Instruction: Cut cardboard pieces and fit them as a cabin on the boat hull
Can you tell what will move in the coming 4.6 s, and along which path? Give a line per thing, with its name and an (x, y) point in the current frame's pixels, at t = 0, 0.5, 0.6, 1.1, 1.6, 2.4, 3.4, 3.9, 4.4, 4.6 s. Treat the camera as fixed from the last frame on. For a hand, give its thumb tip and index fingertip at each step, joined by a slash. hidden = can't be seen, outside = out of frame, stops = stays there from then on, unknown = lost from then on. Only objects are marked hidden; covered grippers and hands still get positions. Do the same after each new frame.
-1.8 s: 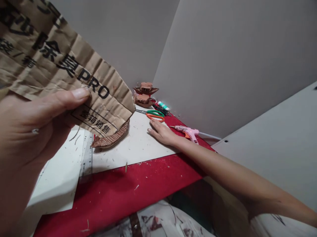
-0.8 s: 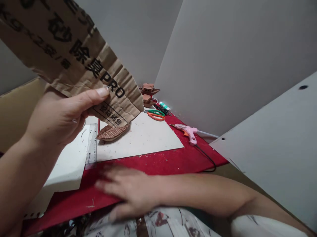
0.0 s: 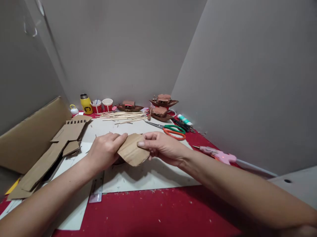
brown cardboard piece with printing on one side: (133, 149) (128, 140) (127, 141) (129, 145) (130, 147) (135, 148) (135, 147) (133, 147) (137, 146) (137, 147)
brown woven-look boat hull: (125, 156) (125, 156) (125, 156) (127, 157) (127, 158) (129, 160) (130, 159) (128, 158) (123, 162) (123, 163)
left hand: (119, 148)/(128, 137) (118, 144)/(124, 139) (117, 144)/(123, 141) (118, 146)/(122, 145) (115, 149)/(120, 148) (117, 155)/(125, 152) (119, 150)/(122, 152) (120, 147)/(124, 150) (121, 149)/(126, 152) (120, 150)/(125, 154)
right hand: (136, 144)/(138, 146) (135, 141)/(134, 142) (135, 142)/(135, 143) (136, 149)/(137, 152) (136, 150)/(138, 155) (140, 154)/(140, 156) (142, 149)/(143, 153) (142, 150)/(140, 152) (142, 144)/(139, 142) (146, 133)/(144, 138)

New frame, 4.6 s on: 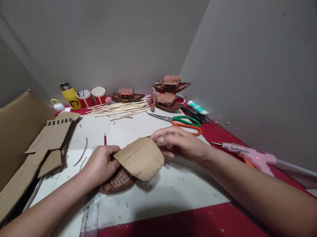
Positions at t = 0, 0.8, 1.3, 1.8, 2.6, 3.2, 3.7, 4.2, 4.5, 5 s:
brown cardboard piece with printing on one side: (140, 158) (134, 160) (135, 159) (136, 161) (136, 163) (138, 164) (138, 168) (136, 167) (136, 167) (140, 165)
brown woven-look boat hull: (122, 180) (127, 179) (127, 179) (129, 180) (132, 182) (134, 179) (135, 183) (140, 181) stops
left hand: (116, 162)/(124, 165) (115, 166)/(125, 168) (117, 167)/(126, 168) (116, 167)/(124, 169) (130, 208)/(130, 205) (125, 191)/(123, 194) (129, 186)/(123, 186) (128, 185)/(122, 184) (128, 185)/(122, 183) (129, 187)/(128, 174)
right hand: (153, 140)/(149, 146) (150, 160)/(153, 165) (151, 160)/(152, 162) (151, 167)/(155, 165) (152, 169)/(147, 167) (155, 176)/(152, 174) (160, 178)/(155, 177) (148, 156)/(135, 153) (146, 154)/(143, 158) (148, 154)/(146, 158)

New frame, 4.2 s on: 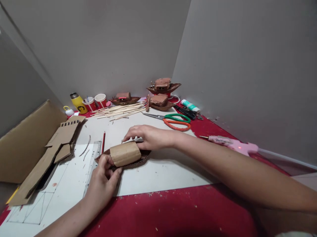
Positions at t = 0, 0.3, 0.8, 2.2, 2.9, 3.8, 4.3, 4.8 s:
left hand: (119, 167)/(114, 166) (119, 168)/(114, 166) (120, 169)/(120, 160) (117, 161)/(113, 153) (113, 159)/(109, 155) (112, 159)/(109, 151) unknown
right hand: (135, 145)/(125, 143) (135, 144)/(132, 147) (137, 145)/(135, 148) (138, 149)/(133, 151) (134, 151)/(131, 151) (135, 150)/(132, 151) (136, 150)/(132, 152) (134, 152)/(132, 154)

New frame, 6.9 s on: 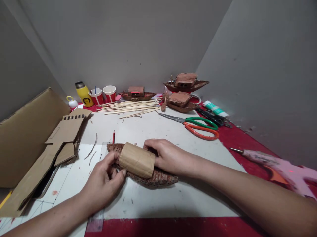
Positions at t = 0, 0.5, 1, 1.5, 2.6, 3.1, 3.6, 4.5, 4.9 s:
brown cardboard piece with printing on one side: (137, 160) (139, 165) (140, 166) (140, 166) (139, 164) (141, 167) (142, 167) (139, 165) (140, 165)
left hand: (125, 169)/(125, 166) (127, 180)/(126, 160) (127, 180)/(124, 151) (128, 178)/(126, 156) (127, 178)/(125, 154) (128, 183)/(122, 152) (126, 180)/(125, 154) stops
right hand: (151, 158)/(147, 158) (151, 159)/(132, 146) (148, 159)/(130, 156) (151, 159)/(131, 149) (149, 159)/(132, 147) (148, 162)/(132, 155) (147, 163)/(130, 155) (148, 160)/(132, 152) (147, 160)/(131, 153)

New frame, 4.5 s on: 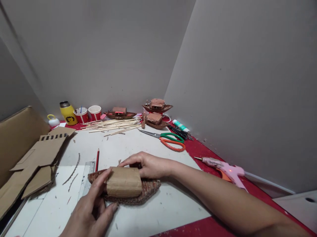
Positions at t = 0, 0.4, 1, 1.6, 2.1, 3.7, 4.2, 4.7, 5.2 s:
small model boat with reddish-brown cabin: (155, 121) (155, 121) (155, 121) (155, 121) (155, 121) (151, 115) (152, 122) stops
right hand: (132, 176)/(117, 170) (131, 177)/(116, 171) (132, 177)/(117, 170) (155, 122)/(160, 112) (156, 127)/(161, 114) (153, 124)/(161, 108) (154, 127)/(160, 111) (161, 119)/(166, 108) (139, 133)/(136, 133)

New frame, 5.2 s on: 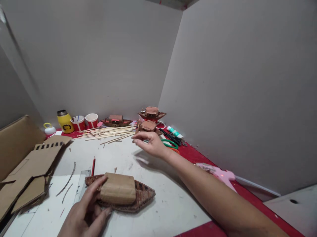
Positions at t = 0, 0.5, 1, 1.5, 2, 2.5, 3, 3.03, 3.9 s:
brown cardboard piece with printing on one side: (118, 189) (117, 191) (117, 199) (115, 201) (115, 195) (119, 194) (122, 196) stops
brown woven-look boat hull: (124, 201) (122, 206) (116, 215) (109, 217) (113, 213) (120, 214) (133, 210) stops
left hand: (106, 205)/(104, 178) (108, 209)/(107, 177) (109, 220)/(109, 180) (94, 184)/(94, 166) (99, 187)/(103, 172) (110, 198)/(116, 183) (108, 198)/(115, 185) (108, 198)/(115, 185) (110, 204)/(117, 187)
right hand: (135, 140)/(132, 140) (123, 192)/(116, 165) (116, 207)/(107, 183) (117, 206)/(107, 184) (114, 210)/(110, 180) (114, 211)/(114, 183) (132, 187)/(128, 179) (133, 192)/(128, 182) (137, 196)/(133, 189)

